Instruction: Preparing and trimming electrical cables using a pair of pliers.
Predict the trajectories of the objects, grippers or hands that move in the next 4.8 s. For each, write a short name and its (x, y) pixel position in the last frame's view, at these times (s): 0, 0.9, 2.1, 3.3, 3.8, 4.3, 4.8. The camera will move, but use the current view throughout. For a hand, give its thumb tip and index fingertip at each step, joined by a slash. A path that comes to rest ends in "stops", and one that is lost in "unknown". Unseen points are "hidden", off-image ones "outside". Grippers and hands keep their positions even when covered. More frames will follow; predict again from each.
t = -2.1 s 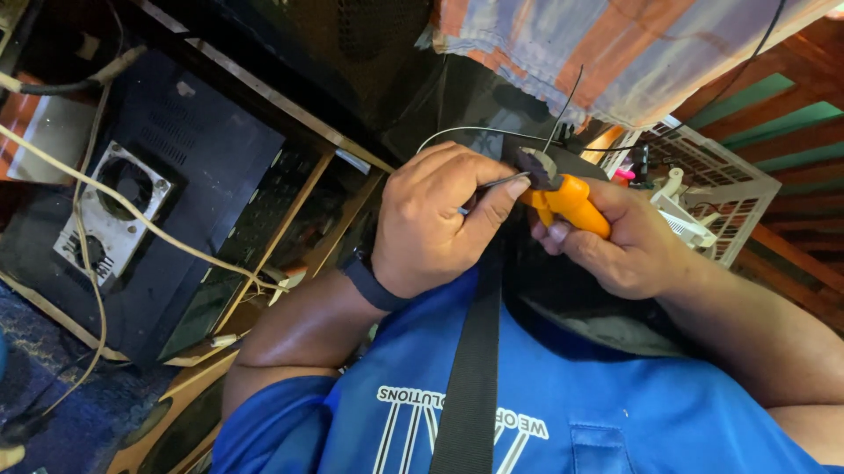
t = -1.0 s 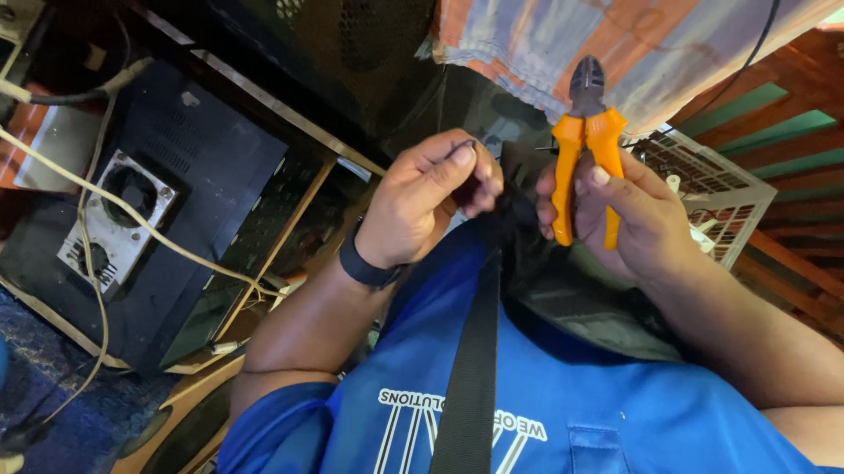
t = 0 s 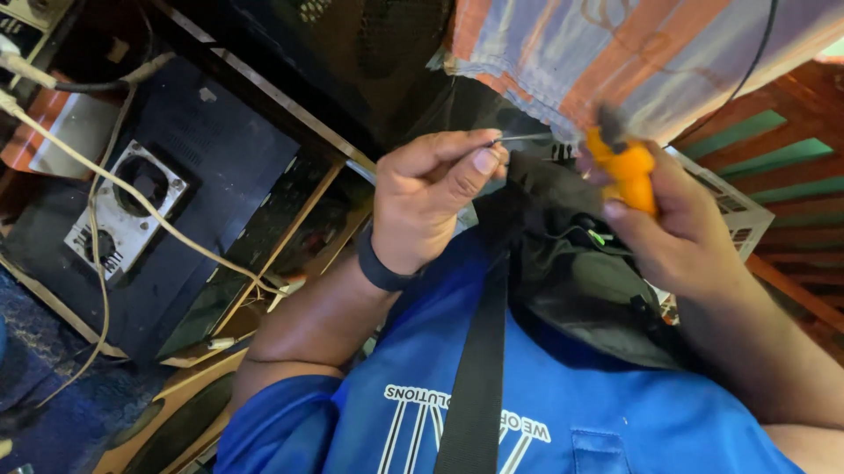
orange-handled cutting pliers: (624, 161) (584, 238) (586, 232) (579, 197) outside hidden hidden
thin black cable: (504, 138) (535, 207) (537, 205) (460, 149) (339, 125) (323, 129) (513, 125)
left hand: (487, 162)/(494, 139) (523, 219)/(526, 205) (529, 223)/(531, 206) (457, 161)/(462, 160) (340, 136)/(347, 129) (307, 130)/(302, 120) (531, 176)/(532, 152)
right hand: (610, 216)/(609, 171) (599, 287)/(566, 250) (600, 276)/(565, 244) (573, 227)/(559, 203) (465, 44)/outside unknown

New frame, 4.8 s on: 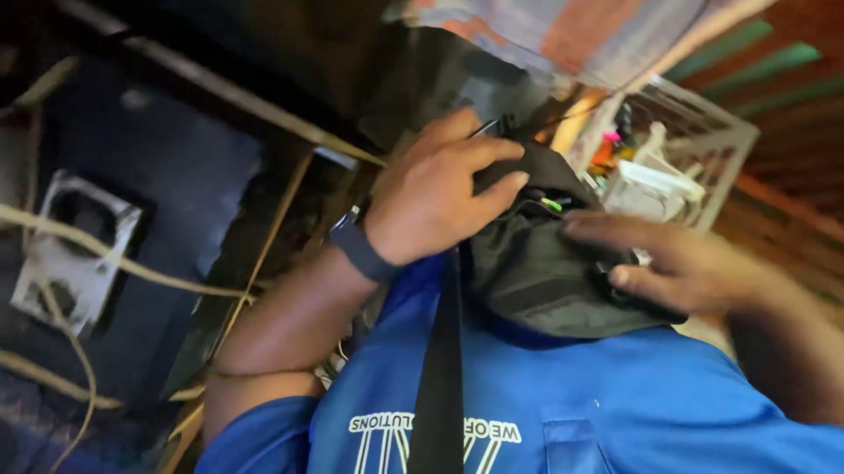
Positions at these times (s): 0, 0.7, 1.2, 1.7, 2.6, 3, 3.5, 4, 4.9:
thin black cable: (485, 128) (599, 131) (554, 125) (399, 182) (413, 199) stops
left hand: (515, 182)/(511, 152) (601, 176)/(584, 169) (528, 206)/(547, 179) (399, 193)/(401, 182) (387, 243)/(379, 236) (397, 258)/(382, 244) (381, 267)/(382, 260) (393, 281)/(389, 270) (387, 278)/(386, 277)
right hand: (610, 276)/(574, 230) (663, 200)/(646, 192) (519, 174)/(516, 150) (418, 186)/(409, 179) (417, 218)/(425, 213) stops

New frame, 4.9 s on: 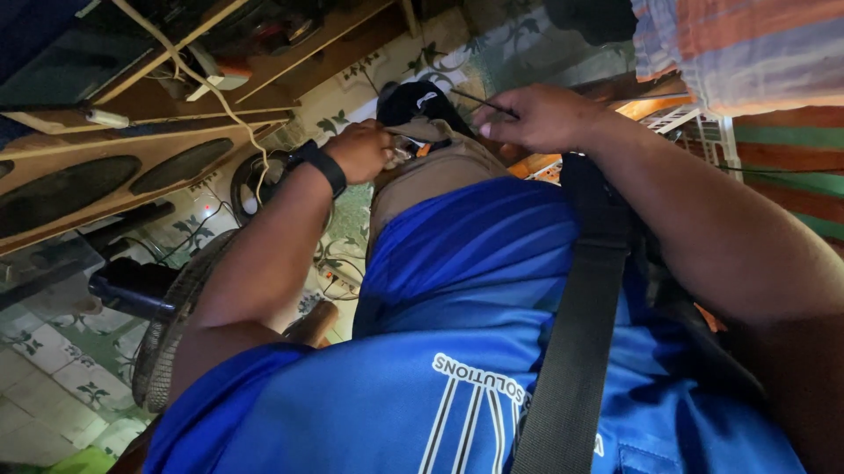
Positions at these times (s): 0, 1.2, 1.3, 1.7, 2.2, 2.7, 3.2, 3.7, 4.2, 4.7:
thin black cable: (485, 103) (488, 102) (488, 102) (489, 101) (487, 98) (490, 99) (494, 97) (490, 99) (489, 98) (495, 76)
small green cable connector: hidden hidden hidden hidden hidden hidden hidden hidden (428, 130) (459, 121)
left hand: (386, 158)/(383, 155) (396, 157)/(392, 146) (394, 157)/(392, 144) (398, 159)/(418, 134) (402, 157)/(410, 146) (413, 177)/(432, 153) (429, 178)/(439, 160) (447, 157)/(449, 144) (419, 138)/(408, 137) (451, 121)/(451, 113)
right hand: (483, 131)/(481, 123) (481, 131)/(479, 122) (481, 129)/(481, 121) (482, 131)/(480, 120) (482, 130)/(478, 118) (484, 134)/(483, 121) (489, 134)/(485, 118) (485, 135)/(483, 120) (482, 134)/(479, 122) (476, 133)/(472, 106)

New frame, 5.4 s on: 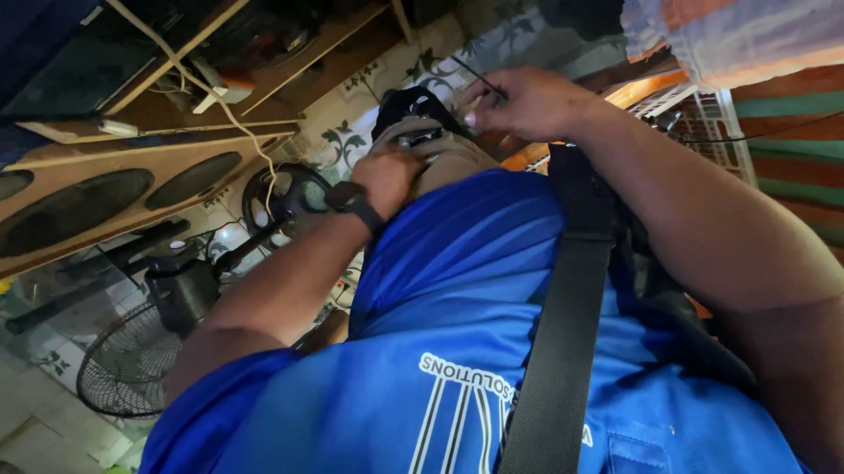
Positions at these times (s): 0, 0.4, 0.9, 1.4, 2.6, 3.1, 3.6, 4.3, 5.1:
thin black cable: (481, 79) (481, 86) (478, 86) (617, 83) (774, 225) (838, 189) outside outside outside
green and white cable connector: hidden hidden hidden hidden (687, 270) (681, 260) (750, 209) (738, 185) (705, 175)
left hand: (409, 175)/(420, 168) (408, 162)/(402, 156) (396, 142)/(386, 131) (498, 164)/(532, 159) (655, 394)/(708, 376) (713, 292)/(749, 266) (836, 262)/(837, 249) (770, 195)/(776, 186) (723, 176)/(743, 156)
right hand: (468, 120)/(467, 102) (468, 124)/(466, 108) (466, 122)/(467, 106) (649, 88)/(601, 51) (768, 239)/(772, 217) (781, 209)/(775, 199) (764, 232)/(765, 202) (818, 227)/(843, 198) (755, 205)/(757, 178)

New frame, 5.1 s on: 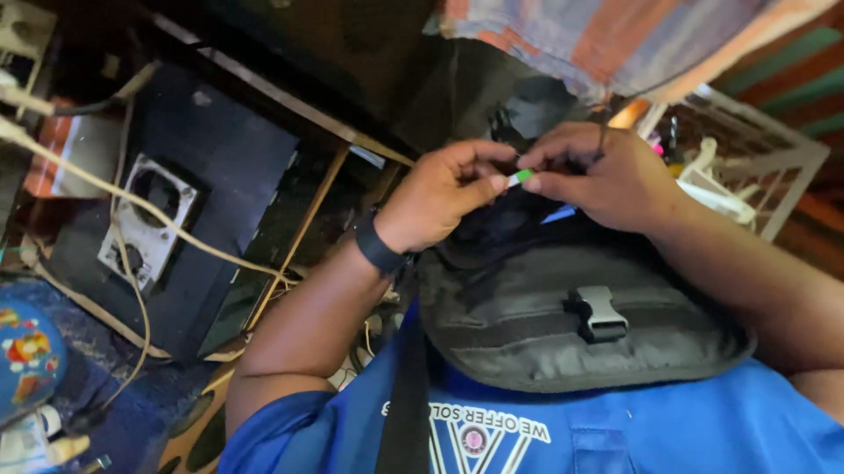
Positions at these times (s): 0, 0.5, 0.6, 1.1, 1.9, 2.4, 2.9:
thin black cable: (603, 132) (621, 125) (622, 125) (623, 126) (575, 109) (528, 99) (532, 97)
right hand: (533, 185)/(526, 167) (545, 164)/(542, 141) (546, 164)/(544, 144) (548, 165)/(544, 147) (547, 176)/(543, 153) (502, 156)/(490, 147) (510, 143)/(504, 127)

